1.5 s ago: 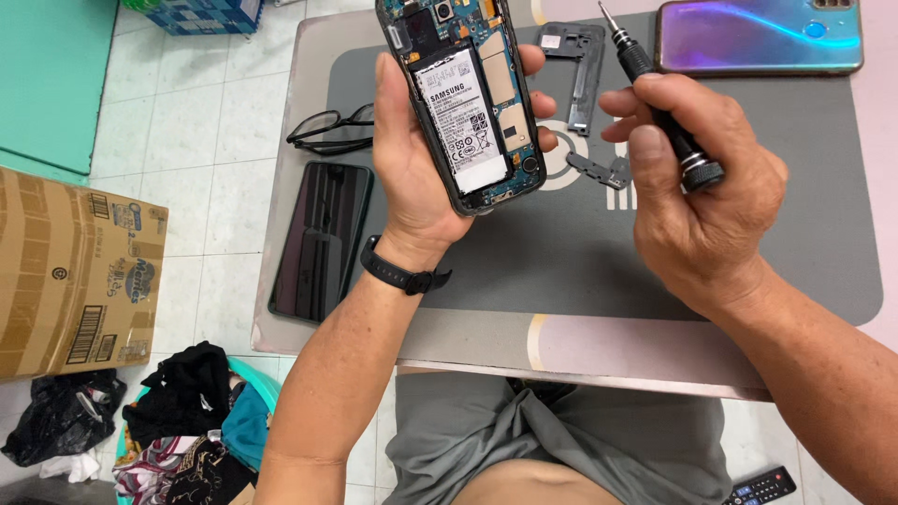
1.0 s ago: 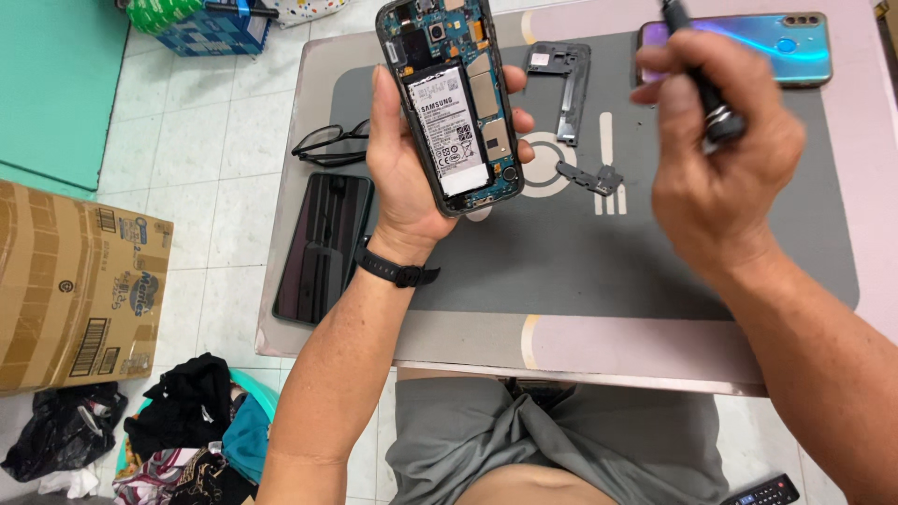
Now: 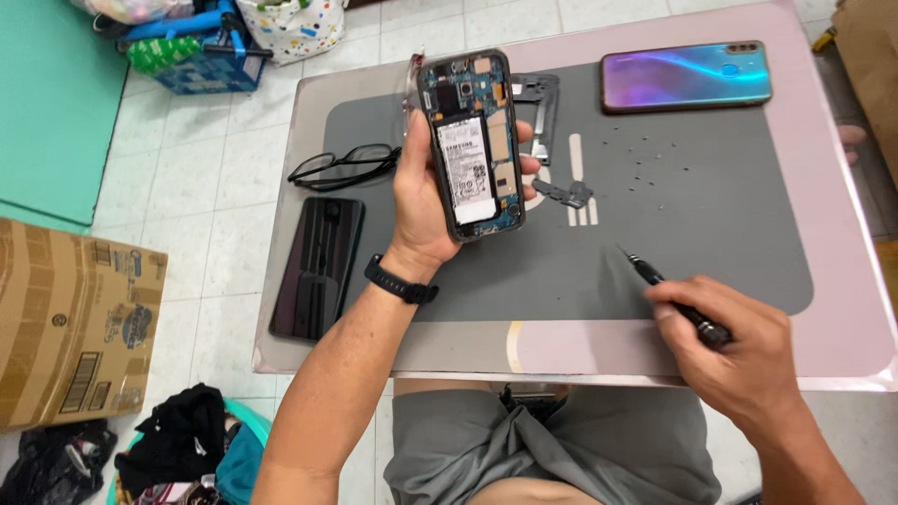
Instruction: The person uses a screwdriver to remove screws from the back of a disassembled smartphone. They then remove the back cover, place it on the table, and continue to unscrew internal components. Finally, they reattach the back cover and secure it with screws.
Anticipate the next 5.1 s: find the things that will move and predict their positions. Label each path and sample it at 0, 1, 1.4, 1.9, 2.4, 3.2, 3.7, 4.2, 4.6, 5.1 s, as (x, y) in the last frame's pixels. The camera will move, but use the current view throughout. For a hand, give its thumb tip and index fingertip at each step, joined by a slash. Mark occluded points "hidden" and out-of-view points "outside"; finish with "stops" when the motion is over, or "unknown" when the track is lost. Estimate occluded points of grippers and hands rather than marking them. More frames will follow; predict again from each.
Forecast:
opened Samsung smartphone: (471, 146) (499, 241) (501, 249) stops
black precision screwdriver: (673, 297) (707, 270) (718, 280) stops
small black speaker cover piece: (564, 192) (564, 192) (570, 194) (573, 177) (519, 296) (525, 302) (507, 307) (511, 307) (509, 309) (521, 301)
left hand: (417, 116)/(514, 113) (481, 208)/(447, 156) (530, 198)/(561, 181) (550, 183)/(584, 178) (489, 303)/(509, 298) (497, 306)/(503, 296) (463, 311)/(475, 297) (467, 321)/(480, 309) (476, 321)/(477, 312) (486, 322)/(493, 302)
right hand: (669, 303)/(651, 300) (701, 305)/(692, 284) (696, 304)/(709, 280) (773, 274)/(784, 244) (593, 287)/(587, 273) (545, 294)/(533, 281) (536, 307)/(535, 276) (538, 305)/(537, 282) (534, 310)/(535, 286) (520, 360)/(512, 334)

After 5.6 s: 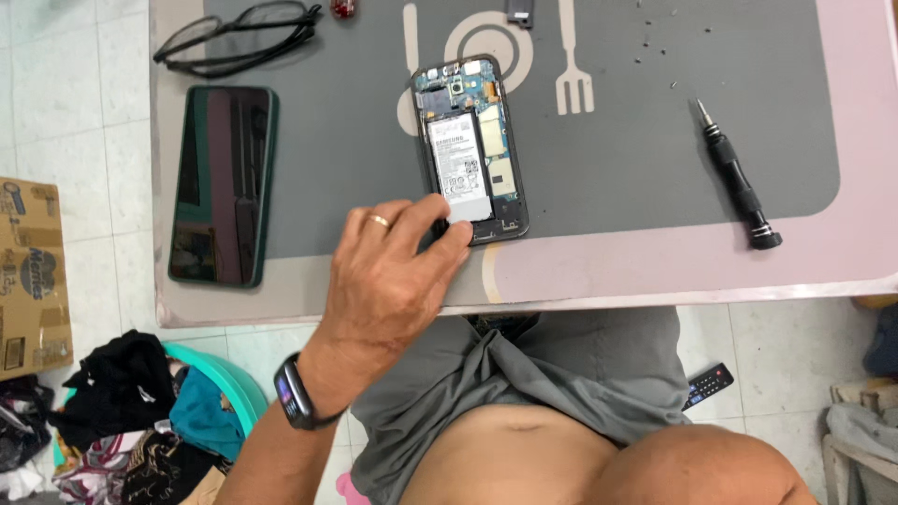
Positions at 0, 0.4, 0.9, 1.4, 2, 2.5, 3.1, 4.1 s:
small black speaker cover piece: (500, 226) (499, 225) (510, 230) (505, 231) (484, 231) (477, 234) (490, 229) hidden
left hand: (458, 233)/(459, 230) (454, 237)/(460, 236) (451, 262)/(497, 210) (476, 250)/(501, 207) (410, 258)/(432, 208) (408, 259)/(440, 220) (423, 262)/(441, 231) (489, 169)/(406, 114)
right hand: (543, 215)/(526, 201) (580, 291)/(523, 265) (580, 203)/(539, 192) (586, 208)/(525, 199) (556, 211)/(513, 207) (516, 231)/(496, 205) (515, 244)/(467, 233) (495, 217)/(504, 136)

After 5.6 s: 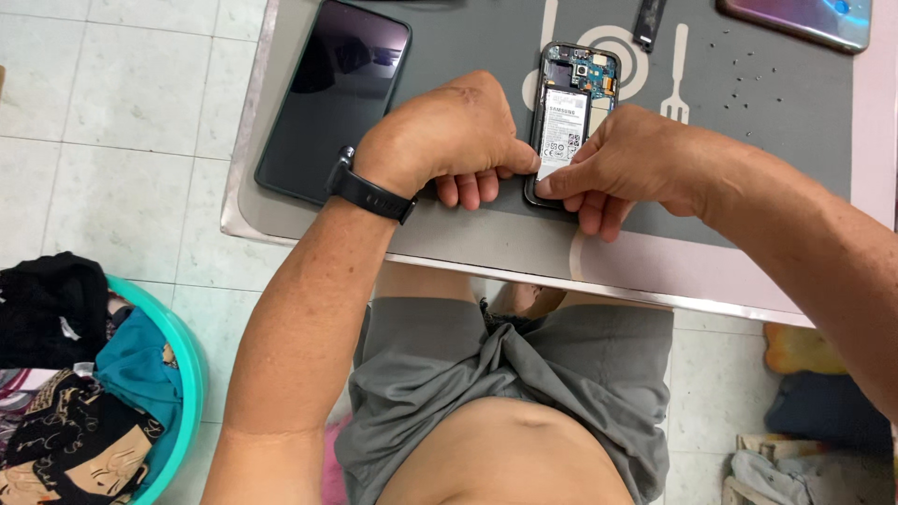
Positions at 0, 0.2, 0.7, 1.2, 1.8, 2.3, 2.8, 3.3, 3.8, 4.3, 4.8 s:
small black speaker cover piece: (553, 199) (550, 199) (549, 199) (553, 195) (554, 195) (560, 194) (563, 196) (566, 196) (561, 198) (568, 198) (575, 197)
left hand: (520, 171)/(494, 190) (524, 171)/(496, 189) (522, 170)/(499, 183) (525, 167)/(501, 180) (531, 167)/(507, 179) (532, 166)/(509, 179) (532, 167)/(508, 180) (535, 166)/(505, 178) (541, 186)/(505, 181) (542, 165)/(514, 182) (552, 171)/(512, 180)
right hand: (540, 194)/(564, 209) (542, 195)/(563, 210) (545, 197)/(565, 211) (539, 184)/(565, 203) (543, 185)/(570, 207) (552, 198)/(594, 209) (553, 199)/(601, 208) (572, 193)/(608, 217) (566, 197)/(612, 215) (545, 188)/(619, 219) (631, 173)/(663, 215)

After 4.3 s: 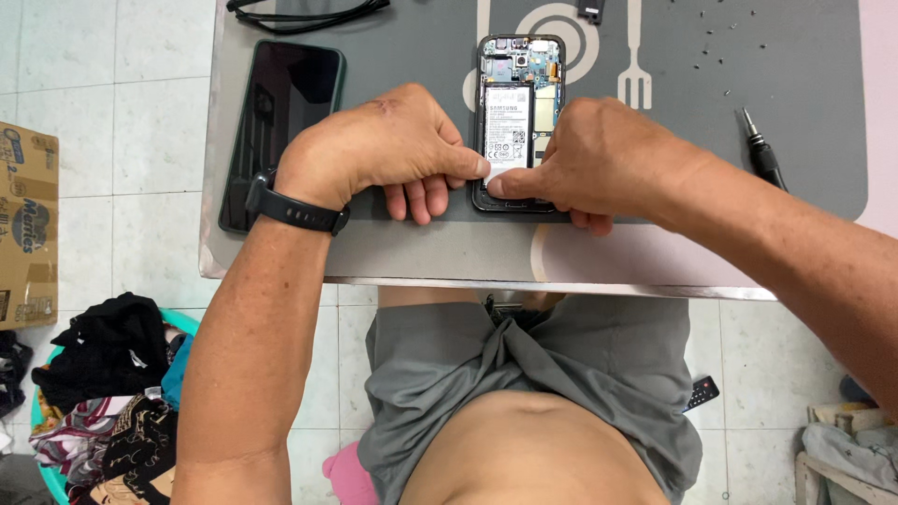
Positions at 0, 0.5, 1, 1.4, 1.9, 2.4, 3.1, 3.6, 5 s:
black L-shaped midframe cover: (591, 10) (591, 10) (591, 10) (591, 10) (591, 10) outside (524, 65) (539, 83) (542, 87)
left hand: (482, 171)/(453, 193) (494, 175)/(449, 193) (521, 184)/(466, 195) (514, 195)/(469, 202) (525, 41)/(494, 77) outside (490, 61)/(525, 8) (498, 85)/(532, 25) (506, 77)/(522, 44)
right hand: (494, 192)/(570, 215) (581, 163)/(620, 204) (540, 177)/(608, 221) (534, 196)/(568, 216) (622, 280)/(661, 305) unknown

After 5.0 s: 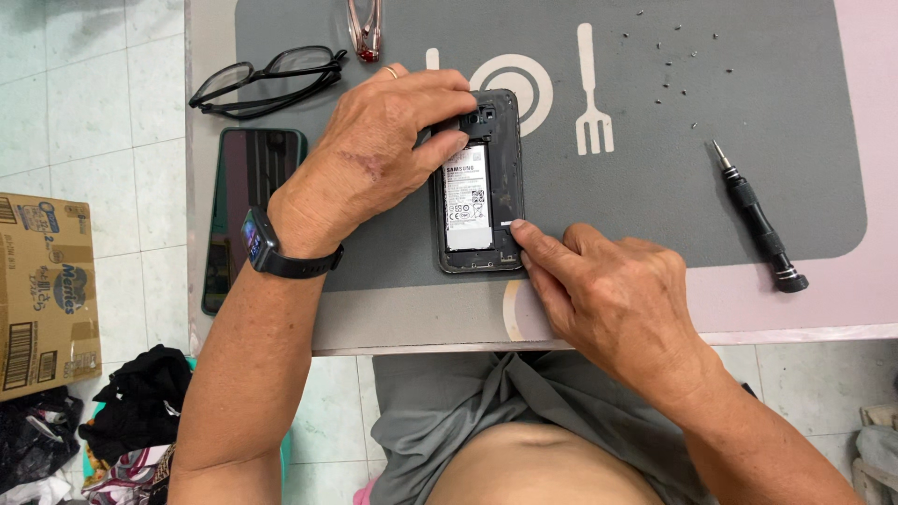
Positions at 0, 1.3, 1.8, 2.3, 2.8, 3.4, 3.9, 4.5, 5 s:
left hand: (460, 139)/(472, 104) (426, 138)/(487, 115) (456, 151)/(499, 112) (495, 183)/(491, 73) (491, 177)/(489, 41) (493, 168)/(488, 37) (497, 191)/(480, 63) (480, 171)/(457, 94) (426, 134)/(420, 136)
right hand: (534, 253)/(518, 228) (531, 267)/(513, 229) (524, 270)/(511, 228) (524, 269)/(512, 229) (523, 268)/(510, 232) (526, 268)/(511, 230) (549, 224)/(566, 234) (499, 227)/(548, 243) (494, 219)/(536, 235)

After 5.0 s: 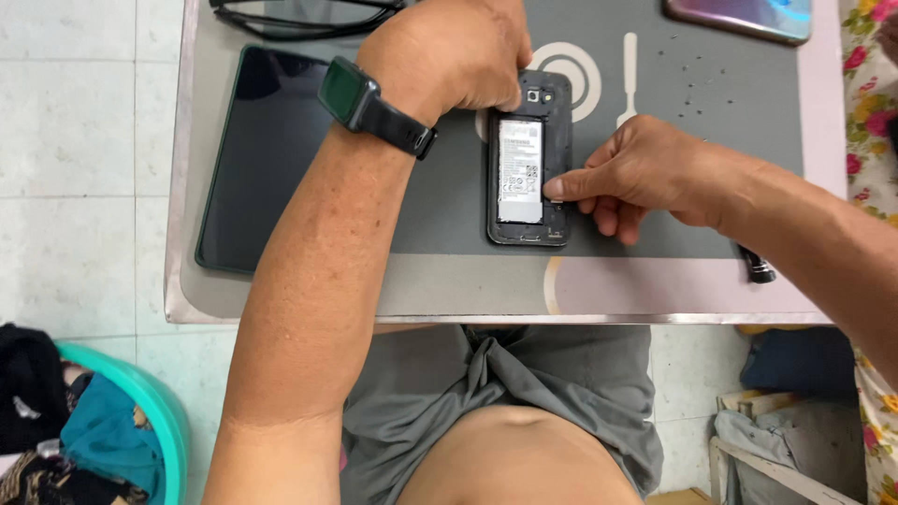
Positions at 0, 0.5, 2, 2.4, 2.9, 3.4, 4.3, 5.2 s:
black L-shaped midframe cover: (553, 122) (553, 119) (558, 121) (555, 124) (559, 122) (553, 125) (555, 144) (560, 144)
left hand: (490, 97)/(489, 97) (489, 79)/(509, 86) (470, 69)/(504, 113) (470, 79)/(492, 115) (465, 91)/(480, 104) (458, 84)/(488, 113) (454, 94)/(479, 107) (452, 77)/(500, 91)
right hand: (545, 193)/(586, 212) (550, 159)/(587, 205) (563, 73)/(589, 151) (554, 80)/(590, 146) (540, 83)/(601, 124) (511, 88)/(574, 102) (505, 106)/(562, 122) (504, 120)/(569, 138)

